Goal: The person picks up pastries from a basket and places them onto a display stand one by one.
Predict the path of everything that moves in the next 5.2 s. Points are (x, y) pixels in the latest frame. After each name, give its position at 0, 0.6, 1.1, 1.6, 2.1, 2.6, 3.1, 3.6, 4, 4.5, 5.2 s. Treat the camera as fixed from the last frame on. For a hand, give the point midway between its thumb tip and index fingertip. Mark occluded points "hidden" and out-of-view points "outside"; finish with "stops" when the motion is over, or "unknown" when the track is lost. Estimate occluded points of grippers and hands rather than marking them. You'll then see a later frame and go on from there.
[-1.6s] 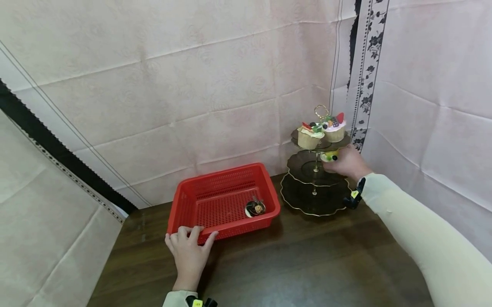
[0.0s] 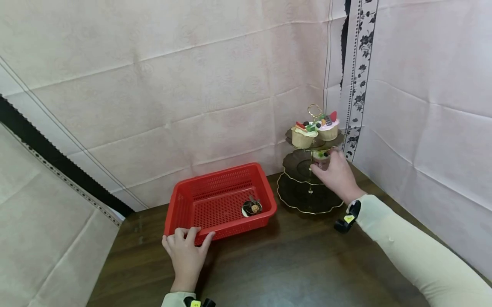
small round cake with chocolate topping: (251, 208) (251, 208) (251, 208) (247, 207) (246, 208) (245, 206) (242, 201) (247, 191) (259, 180) (276, 169) (293, 164)
right hand: (316, 159) (277, 171) (245, 188) (239, 201) (244, 207) (245, 205) (239, 203) (243, 189) (254, 179) (273, 166) (290, 160)

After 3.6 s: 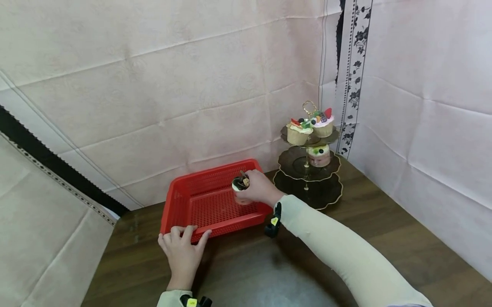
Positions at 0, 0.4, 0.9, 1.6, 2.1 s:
small round cake with chocolate topping: (242, 188) (254, 178) (272, 166) (288, 162) (293, 161)
right hand: (238, 187) (249, 177) (269, 163) (286, 157) (292, 156)

